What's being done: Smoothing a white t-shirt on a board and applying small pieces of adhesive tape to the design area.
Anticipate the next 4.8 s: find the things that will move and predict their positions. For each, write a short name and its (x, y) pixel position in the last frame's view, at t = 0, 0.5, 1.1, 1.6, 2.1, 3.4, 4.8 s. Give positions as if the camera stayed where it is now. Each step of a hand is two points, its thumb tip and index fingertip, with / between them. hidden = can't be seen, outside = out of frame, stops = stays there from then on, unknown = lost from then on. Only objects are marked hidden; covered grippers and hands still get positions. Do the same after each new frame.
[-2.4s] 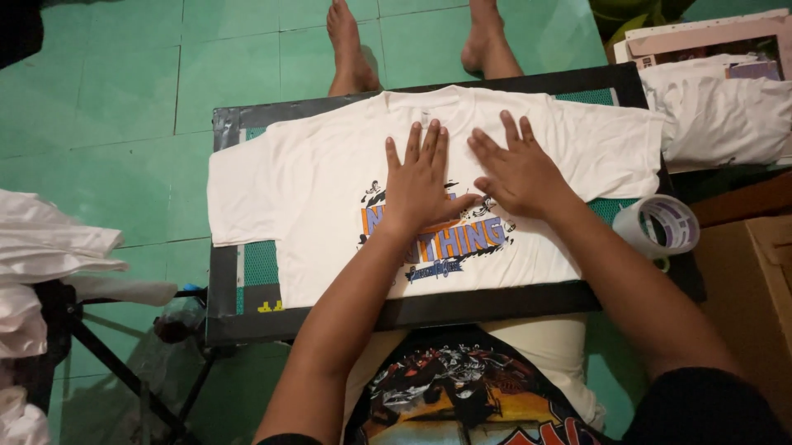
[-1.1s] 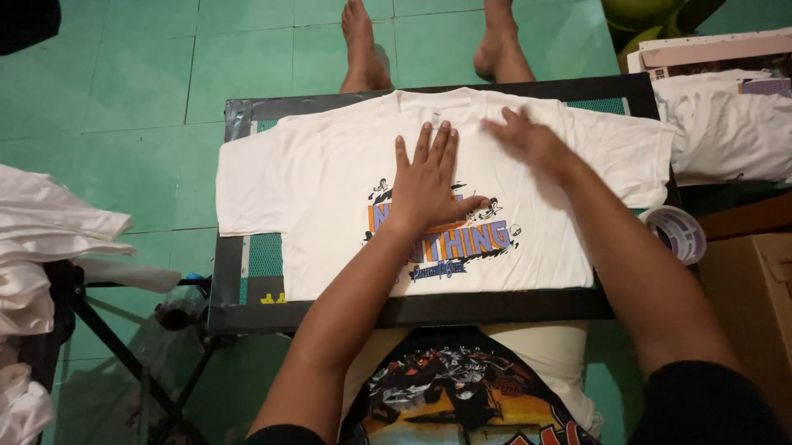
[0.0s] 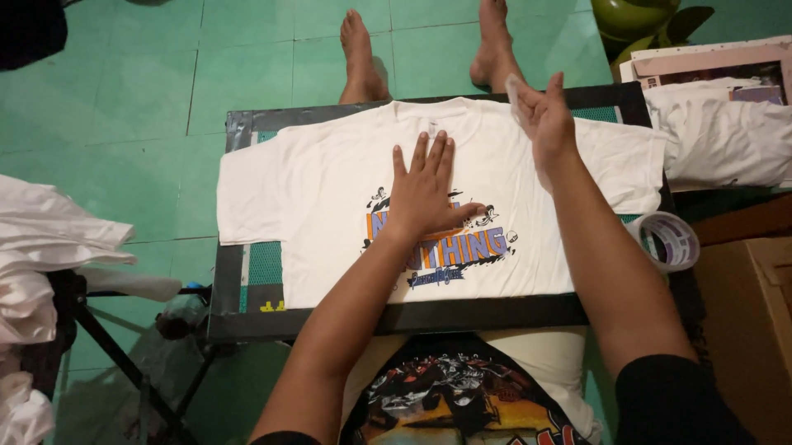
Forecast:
small piece of clear adhesive tape: (517, 99) (488, 114) (503, 117) (557, 91) (525, 123) (533, 121) (527, 112)
left hand: (486, 206)/(449, 139) (490, 207)/(452, 143) (489, 206)/(452, 143) (489, 208)/(451, 140) (472, 189)/(452, 143) (487, 144)/(478, 106) (478, 146)/(474, 111)
right hand: (554, 81)/(507, 81) (476, 136)/(481, 104) (476, 140)/(492, 110) (574, 89)/(552, 75) (497, 137)/(517, 115) (509, 135)/(524, 112) (559, 95)/(521, 94)

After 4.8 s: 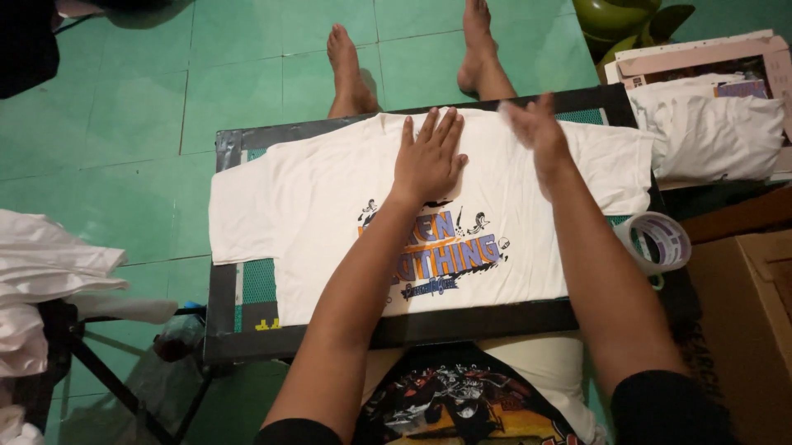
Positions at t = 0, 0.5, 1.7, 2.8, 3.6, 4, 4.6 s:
small piece of clear adhesive tape: (512, 117) (493, 120) (558, 98) (529, 126) (505, 122) (477, 154) (490, 139)
left hand: (466, 153)/(461, 119) (466, 154)/(461, 119) (466, 155)/(460, 120) (470, 190)/(447, 141) stops
right hand: (542, 100)/(506, 100) (466, 144)/(482, 115) (560, 116)/(554, 80) (541, 125)/(530, 110) (518, 115)/(530, 102) (470, 174)/(468, 144) (513, 133)/(480, 126)

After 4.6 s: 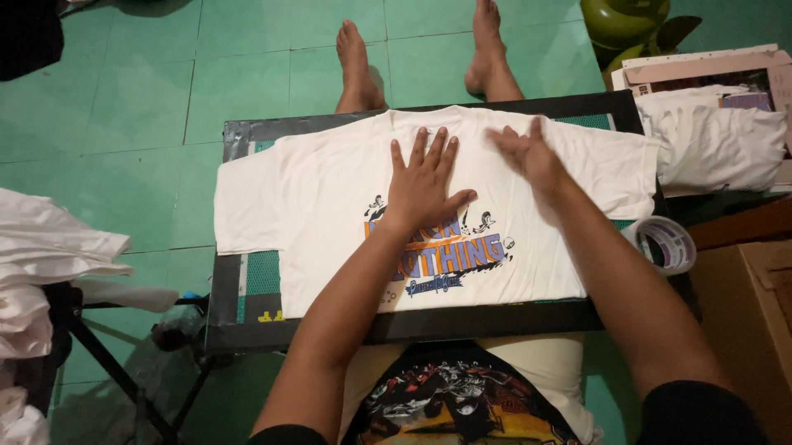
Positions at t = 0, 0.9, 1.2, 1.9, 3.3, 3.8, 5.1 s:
small piece of clear adhesive tape: (500, 140) (510, 143) (499, 148) (524, 134) (498, 158) (484, 176) (489, 169)
left hand: (478, 191)/(455, 140) (479, 192)/(455, 141) (479, 192)/(455, 141) (478, 192)/(455, 141) (467, 213)/(441, 164) stops
right hand: (524, 134)/(490, 127) (556, 119)/(510, 119) (502, 164)/(492, 136) (550, 141)/(522, 117) (503, 189)/(490, 154) (481, 201)/(474, 172) (487, 193)/(480, 159)

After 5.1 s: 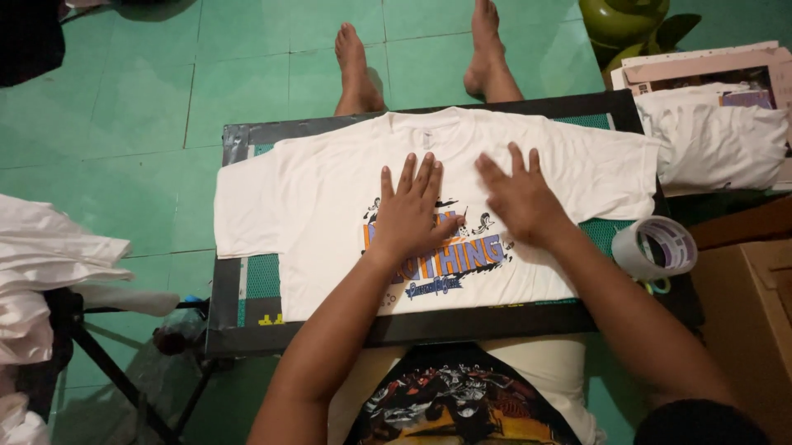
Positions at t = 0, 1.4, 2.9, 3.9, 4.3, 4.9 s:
small piece of clear adhesive tape: (488, 169) (506, 174) (511, 207) (511, 216) (550, 200) (564, 208)
left hand: (467, 215)/(439, 165) (466, 215)/(438, 166) (485, 241)/(462, 181) (493, 256)/(474, 189) stops
right hand: (486, 193)/(479, 159) (547, 164)/(499, 162) (489, 252)/(497, 200) (508, 266)/(501, 212) (544, 233)/(543, 189) (620, 214)/(559, 194)

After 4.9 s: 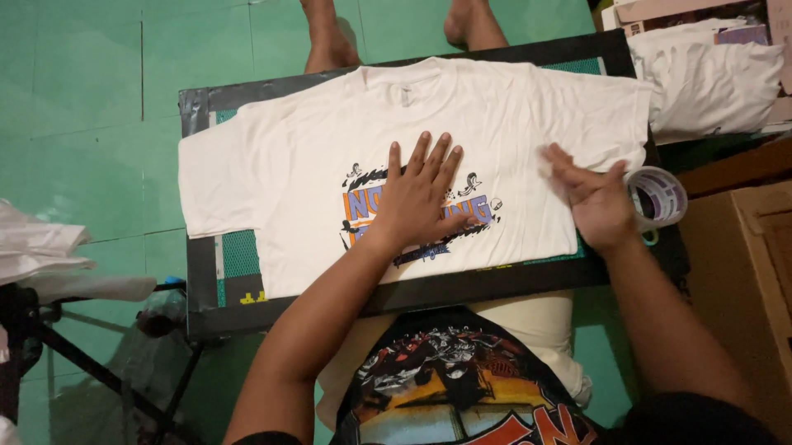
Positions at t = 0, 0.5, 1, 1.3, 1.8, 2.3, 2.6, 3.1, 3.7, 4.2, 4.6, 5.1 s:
small piece of clear adhesive tape: (553, 163) (521, 223) (556, 203) (527, 225) (524, 205) (494, 214) (522, 196) (492, 217) (521, 192) (516, 150) (519, 183) (497, 210)
left hand: (480, 217)/(459, 148) (479, 218)/(459, 148) (466, 200)/(453, 152) (487, 252)/(470, 181) (487, 258)/(469, 179) (488, 258)/(470, 179) (487, 257)/(470, 178) (488, 257)/(470, 178) (484, 246)/(464, 176) (430, 186)/(426, 169) (448, 224)/(444, 195) (467, 245)/(462, 196)
right hand: (612, 166)/(548, 149) (508, 281)/(508, 219) (579, 237)/(543, 199) (515, 282)/(513, 222) (530, 258)/(516, 202) (505, 257)/(482, 211) (575, 207)/(513, 191) (492, 262)/(480, 218) (531, 191)/(523, 178) (524, 151)/(516, 138) (529, 183)/(560, 133) (492, 224)/(487, 223)

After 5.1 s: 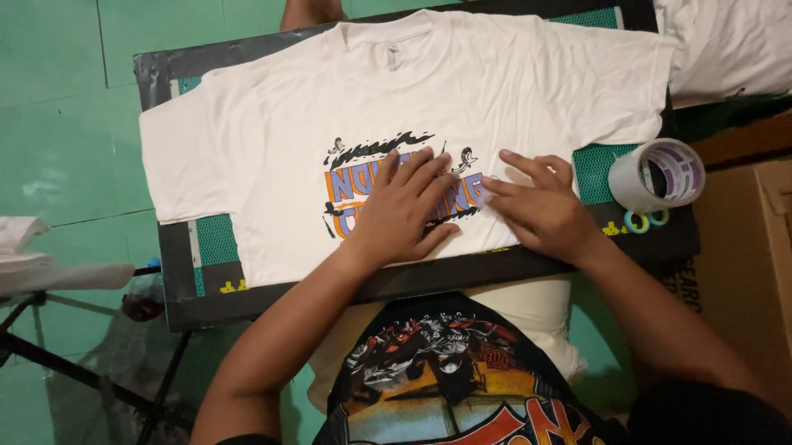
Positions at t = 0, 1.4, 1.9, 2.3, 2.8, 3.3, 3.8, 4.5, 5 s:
small piece of clear adhesive tape: (496, 192) (492, 197) (504, 182) (507, 179) (495, 199) (493, 198) (506, 184) (517, 166) (505, 180)
left hand: (463, 230)/(457, 176) (488, 236)/(470, 157) (504, 248)/(481, 153) (504, 249)/(481, 153) (503, 247)/(481, 153) (504, 249)/(481, 153) (506, 244)/(482, 152) (509, 242)/(484, 152) (508, 237)/(488, 150)
right hand: (490, 208)/(485, 206) (493, 217)/(482, 206) (505, 202)/(496, 191) (512, 192)/(499, 185) (496, 209)/(488, 198) (494, 213)/(486, 203) (510, 200)/(498, 190) (531, 179)/(517, 170) (512, 196)/(502, 187)

